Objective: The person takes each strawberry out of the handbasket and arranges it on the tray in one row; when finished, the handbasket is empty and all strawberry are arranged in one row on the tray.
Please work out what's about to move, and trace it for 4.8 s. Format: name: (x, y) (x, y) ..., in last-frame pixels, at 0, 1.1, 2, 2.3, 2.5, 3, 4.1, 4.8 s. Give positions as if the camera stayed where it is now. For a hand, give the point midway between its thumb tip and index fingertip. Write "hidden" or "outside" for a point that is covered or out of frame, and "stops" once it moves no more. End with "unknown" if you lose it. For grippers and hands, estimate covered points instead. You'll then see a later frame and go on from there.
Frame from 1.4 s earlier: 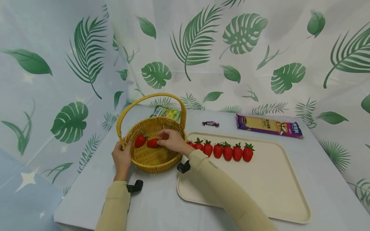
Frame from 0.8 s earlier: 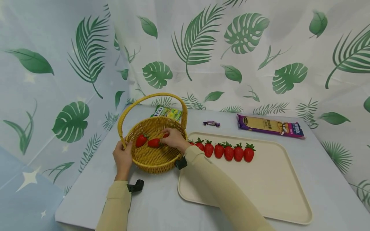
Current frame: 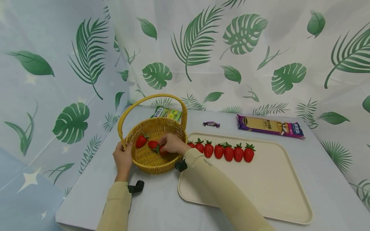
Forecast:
red strawberry: (162, 150) (157, 161) (157, 149) (157, 146) (159, 145) (171, 146) (210, 151) (235, 152)
right hand: (166, 148) (162, 163) (161, 150) (160, 147) (161, 146) (174, 145) (213, 150) (239, 148)

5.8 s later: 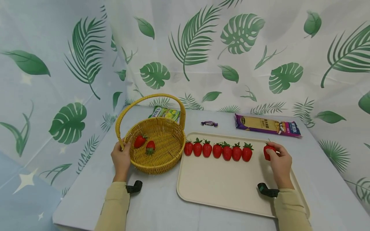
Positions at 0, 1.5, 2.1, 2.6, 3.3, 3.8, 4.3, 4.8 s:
red strawberry: (269, 152) (267, 155) (262, 153) (258, 153) stops
right hand: (274, 144) (272, 150) (270, 150) (268, 150) (267, 150) (270, 150) (265, 141) (217, 139)

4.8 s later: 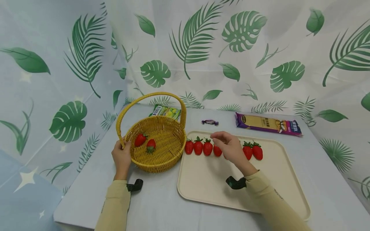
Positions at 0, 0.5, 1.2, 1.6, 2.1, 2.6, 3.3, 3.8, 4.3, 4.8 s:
red strawberry: (151, 145) (151, 145) (151, 145) (151, 145) (150, 145) (150, 149) (150, 149) (150, 145) (156, 147) (174, 144)
right hand: (218, 138) (178, 140) (159, 141) (156, 139) (153, 145) (154, 153) (155, 152) (155, 145) (162, 143) (179, 141)

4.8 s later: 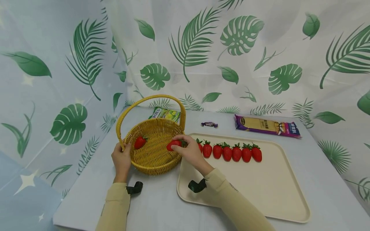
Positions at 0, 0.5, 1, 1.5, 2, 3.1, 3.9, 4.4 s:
red strawberry: (173, 146) (198, 147) (220, 150) (249, 151) (267, 152) (279, 156) (273, 158) (271, 156)
right hand: (179, 142) (202, 143) (226, 145) (255, 147) (273, 147) (285, 151) (280, 153) (277, 152)

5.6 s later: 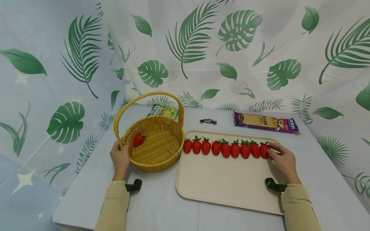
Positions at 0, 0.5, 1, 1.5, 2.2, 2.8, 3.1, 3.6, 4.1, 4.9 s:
right hand: (275, 146) (281, 142) (237, 131) (191, 137) (160, 143) (147, 136) (146, 132) (147, 130) (147, 132) (146, 138)

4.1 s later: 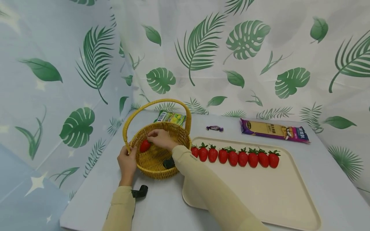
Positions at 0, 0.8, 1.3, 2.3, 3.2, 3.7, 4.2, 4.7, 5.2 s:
red strawberry: (145, 146) (144, 147) (142, 156) (148, 157) (170, 149) (200, 152) (235, 155) (269, 154) (291, 158)
right hand: (154, 138) (153, 143) (147, 151) (148, 155) (173, 146) (203, 148) (240, 149) (275, 147) (298, 152)

